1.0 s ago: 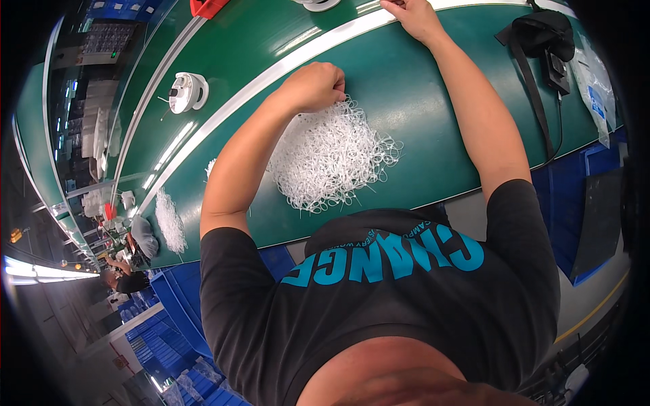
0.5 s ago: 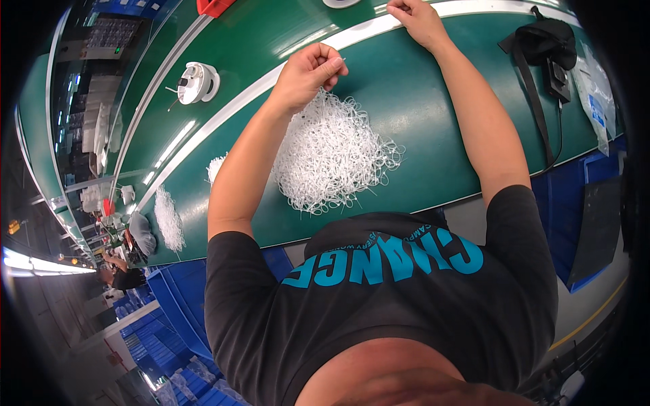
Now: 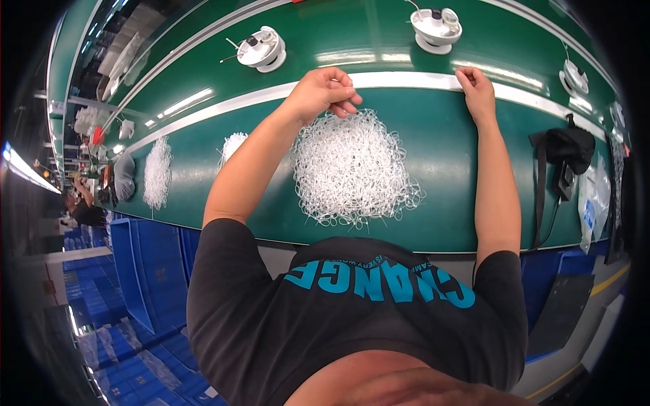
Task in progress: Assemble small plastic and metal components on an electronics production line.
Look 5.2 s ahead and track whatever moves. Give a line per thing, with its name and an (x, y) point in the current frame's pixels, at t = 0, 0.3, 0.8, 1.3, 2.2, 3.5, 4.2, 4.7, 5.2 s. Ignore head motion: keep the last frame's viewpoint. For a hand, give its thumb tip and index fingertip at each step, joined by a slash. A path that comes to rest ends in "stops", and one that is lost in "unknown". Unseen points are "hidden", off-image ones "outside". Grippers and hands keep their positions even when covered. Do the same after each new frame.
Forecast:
white round camera housing with wires: (262, 50) (262, 50) (302, 36) (434, 109) (442, 113) (440, 114) (442, 113) (436, 118) (435, 118)
left hand: (353, 89)/(351, 88) (269, 64)/(273, 67) (287, 46)/(295, 47) (403, 83)/(403, 93) (406, 94)/(401, 102) (424, 74)/(420, 71) (421, 88)/(421, 85) (417, 85)/(417, 82) (412, 91)/(404, 83)
right hand: (459, 73)/(459, 72) (459, 72)/(459, 71) (466, 66)/(460, 64) (432, 70)/(423, 70) (437, 64)/(427, 62) (430, 71)/(426, 72) (446, 68)/(440, 75) (432, 94)/(434, 88) (444, 81)/(445, 77)

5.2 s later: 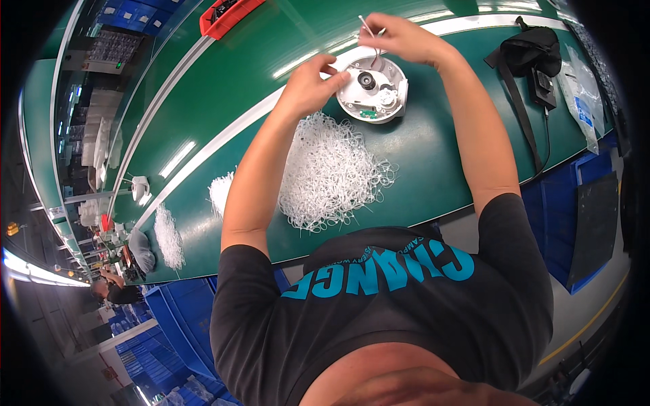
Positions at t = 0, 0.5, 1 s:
white round camera housing with wires: (372, 89) (300, 33) (267, 35)
left hand: (343, 73)/(334, 68) (283, 40)/(291, 43) (250, 66)/(257, 67)
right hand: (366, 48)/(369, 44) (387, 28)/(388, 27) (390, 28)/(391, 28)

